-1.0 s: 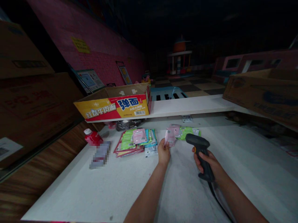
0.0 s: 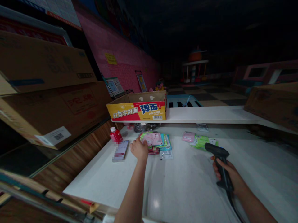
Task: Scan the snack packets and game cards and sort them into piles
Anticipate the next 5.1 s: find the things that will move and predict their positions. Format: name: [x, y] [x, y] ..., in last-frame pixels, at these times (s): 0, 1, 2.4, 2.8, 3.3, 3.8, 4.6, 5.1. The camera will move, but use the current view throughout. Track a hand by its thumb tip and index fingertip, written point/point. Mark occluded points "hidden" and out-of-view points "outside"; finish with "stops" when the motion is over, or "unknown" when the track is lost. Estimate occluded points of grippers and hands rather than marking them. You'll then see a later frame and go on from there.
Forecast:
pink snack packet: [144, 139] [150, 136] stops
pink snack packet: [189, 138] [189, 138] [181, 139] [183, 140] [181, 141] [181, 140] [151, 134] [150, 136]
left hand: [144, 140]/[141, 137] [182, 141]/[183, 136] [184, 141]/[179, 140] [179, 139]/[178, 143] [177, 140]/[177, 142] [177, 139]/[177, 142] [147, 135]/[146, 135] [156, 144]/[158, 140]

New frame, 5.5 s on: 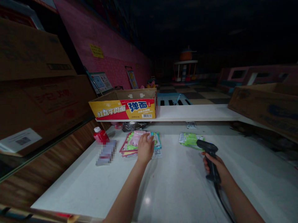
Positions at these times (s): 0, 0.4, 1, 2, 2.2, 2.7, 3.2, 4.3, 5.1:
black barcode scanner: [210, 156] [217, 154] [216, 153] [215, 154] [215, 154] [210, 154] [203, 158] [208, 157] [208, 158]
green snack packet: [191, 139] [191, 139] [190, 137] [179, 144] [179, 144] [175, 140] [170, 139] [163, 135] [136, 137]
left hand: [153, 142]/[155, 137] [182, 142]/[183, 140] [190, 142]/[185, 140] [175, 140]/[174, 142] [179, 142]/[173, 141] [173, 139]/[173, 138] [169, 138]/[168, 141] [162, 136]/[157, 136] [139, 141]/[135, 137]
right hand: [204, 153]/[203, 154] [210, 150]/[211, 153] [210, 148]/[210, 151] unknown

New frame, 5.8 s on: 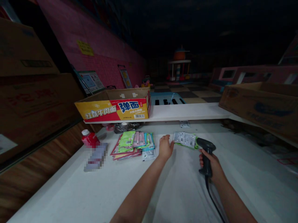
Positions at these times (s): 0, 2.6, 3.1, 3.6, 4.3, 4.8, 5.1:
black barcode scanner: [207, 154] [194, 159] [203, 154] stops
silver-white snack packet: [183, 139] hidden [166, 140] [145, 141] [138, 140] [143, 140] [143, 140]
right hand: [200, 149]/[201, 152] [190, 164]/[189, 162] [196, 152]/[197, 153] stops

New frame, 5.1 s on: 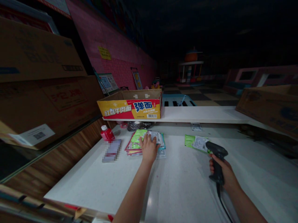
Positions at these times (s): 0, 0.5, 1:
black barcode scanner: [217, 158] [217, 158] [225, 157]
left hand: [158, 145]/[156, 138] [162, 146]/[161, 138] [190, 149]/[190, 143]
right hand: [210, 155]/[210, 156] [211, 155]/[210, 156] [217, 152]/[218, 155]

